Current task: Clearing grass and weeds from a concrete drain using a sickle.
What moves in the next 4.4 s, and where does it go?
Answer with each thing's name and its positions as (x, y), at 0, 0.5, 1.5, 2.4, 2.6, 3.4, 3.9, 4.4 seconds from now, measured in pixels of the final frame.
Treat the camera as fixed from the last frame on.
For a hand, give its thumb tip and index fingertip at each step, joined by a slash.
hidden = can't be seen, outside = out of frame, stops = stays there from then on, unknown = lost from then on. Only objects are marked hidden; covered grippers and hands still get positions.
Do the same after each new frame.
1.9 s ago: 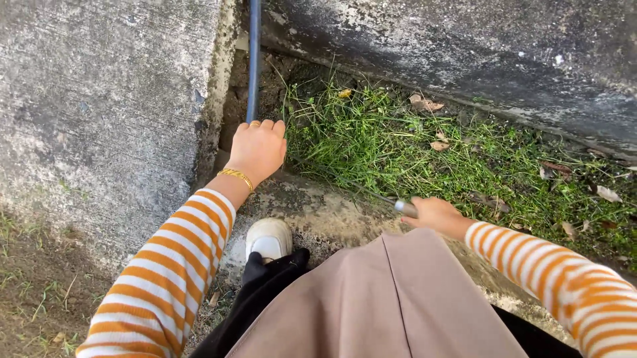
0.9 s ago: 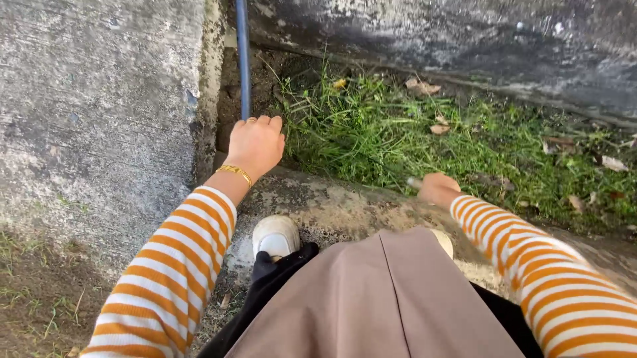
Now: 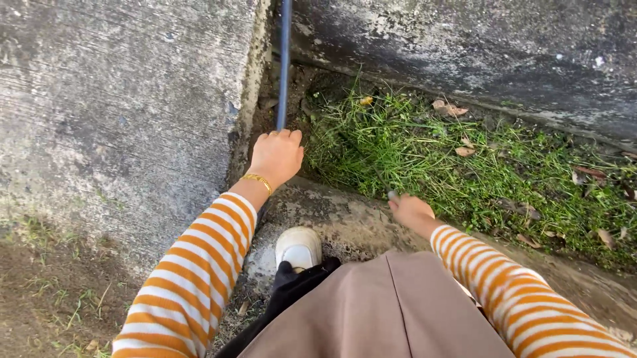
sickle with a thin dark blade and metal handle collar: (383, 181) (387, 176) (348, 209) (337, 191) (396, 192) (394, 171) (346, 199) (353, 193)
left hand: (299, 150)/(293, 140) (286, 155)/(283, 142) (269, 151)/(264, 138) (264, 156)/(259, 142) (262, 160)/(257, 146) (250, 166)/(246, 153) (251, 159)/(245, 146) (240, 159)/(235, 145)
right hand: (384, 203)/(403, 202) (389, 195)/(401, 204) (368, 229)/(384, 226) (360, 216)/(370, 206) (430, 228)/(435, 225) (419, 210)/(426, 208) (381, 219)/(382, 217) (391, 212)/(391, 210)

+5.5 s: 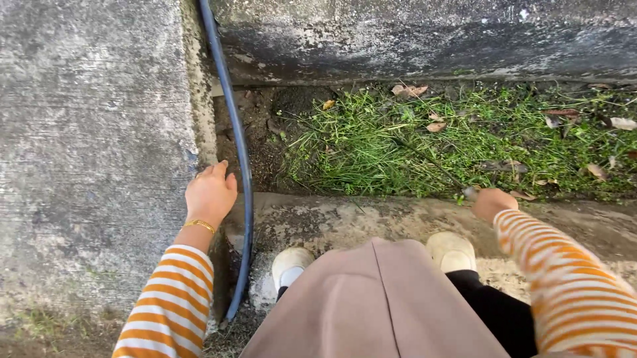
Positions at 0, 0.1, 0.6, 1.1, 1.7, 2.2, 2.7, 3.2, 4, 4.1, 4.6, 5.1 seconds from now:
sickle with a thin dark blade and metal handle collar: (445, 172) (448, 176) (401, 179) (324, 183) (381, 200) (362, 182) (347, 201) (397, 196) (405, 151) (395, 158) (379, 174) (330, 189)
left hand: (231, 179)/(224, 164) (230, 179)/(223, 166) (228, 166)/(222, 150) (202, 165)/(181, 145) (205, 155)/(180, 134) (196, 155)/(172, 132) (204, 152)/(175, 127) (205, 151)/(176, 123) (203, 147)/(175, 123) (201, 151)/(173, 126) (195, 143)/(166, 117) (204, 144)/(177, 119)
right hand: (477, 210)/(485, 212) (489, 217)/(494, 217) (438, 196)/(441, 197) (380, 201)/(380, 199) (408, 211)/(395, 203) (398, 194)/(386, 190) (385, 212)/(387, 213) (422, 209)/(421, 201) (414, 162)/(429, 183) (406, 165)/(423, 186) (400, 189)/(417, 197) (348, 196)/(367, 205)

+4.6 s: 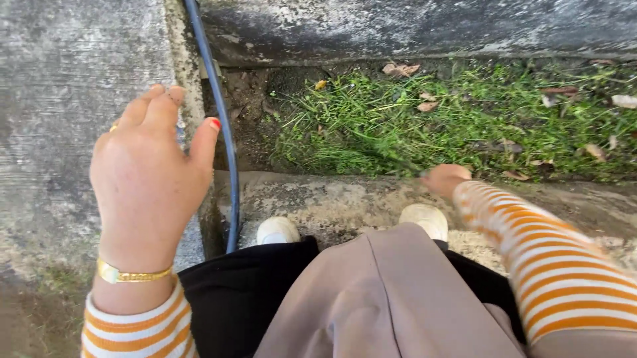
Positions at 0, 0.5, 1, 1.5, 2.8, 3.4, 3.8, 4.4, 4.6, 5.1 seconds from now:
sickle with a thin dark blade and metal handle collar: (398, 162) (346, 176) (366, 187) (381, 173) (385, 174) (389, 177) (369, 185) (436, 172) (388, 175) (438, 167)
left hand: (204, 122)/(173, 93) (213, 123)/(184, 95) (242, 137)/(219, 107) (241, 149)/(224, 126) (244, 154)/(231, 134) (246, 154)/(232, 134) (245, 151)/(231, 132) (221, 169)/(207, 151) (230, 169)/(214, 153) (228, 183)/(213, 165)
right hand: (420, 179)/(438, 188) (364, 184)/(384, 194) (381, 196)/(405, 207) (396, 185)/(416, 193) (397, 185)/(418, 193) (401, 185)/(422, 196) (383, 189)/(402, 201) (465, 185)/(494, 198) (407, 184)/(430, 193) (491, 182)/(468, 181)

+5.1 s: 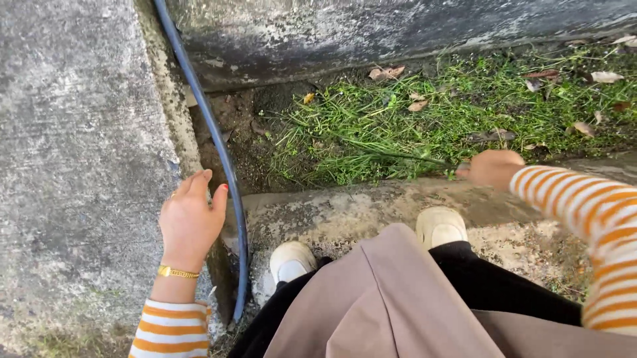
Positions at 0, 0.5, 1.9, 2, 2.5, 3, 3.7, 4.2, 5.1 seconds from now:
sickle with a thin dark blade and metal handle collar: (430, 160) (498, 128) (462, 178) (514, 163) (436, 188) (478, 185) (478, 171) (550, 165) (445, 184)
left hand: (224, 190)/(209, 175) (218, 188)/(205, 176) (277, 182)/(256, 157) (275, 186)/(254, 163) (281, 179)/(262, 155) (286, 177)/(263, 153) (282, 178)/(263, 154) (282, 180)/(264, 154) (280, 177)/(257, 150)
right hand: (482, 172)/(460, 172) (532, 160)/(549, 162) (505, 188)/(485, 183) (552, 177)/(577, 185) (462, 201)/(461, 183) (493, 194)/(504, 182) (497, 177)/(532, 194) (580, 185)/(610, 180) (462, 193)/(488, 209)

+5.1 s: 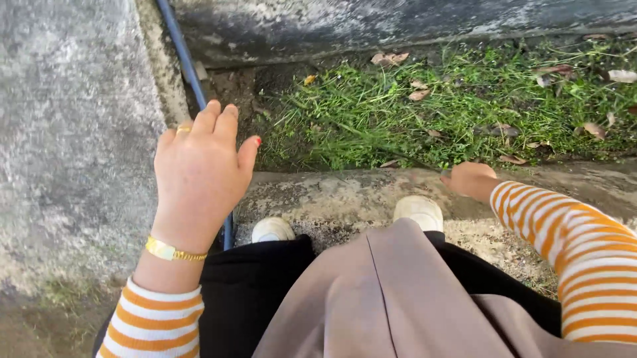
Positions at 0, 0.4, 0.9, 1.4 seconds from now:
sickle with a thin dark blade and metal handle collar: (426, 167) (365, 172) (366, 165) (420, 144)
left hand: (250, 138)/(225, 107) (253, 137)/(228, 107) (252, 145)/(228, 114) (260, 139)/(238, 106)
right hand: (442, 177)/(466, 193) (383, 180)/(401, 181) (385, 172)/(408, 177) (431, 158)/(448, 167)

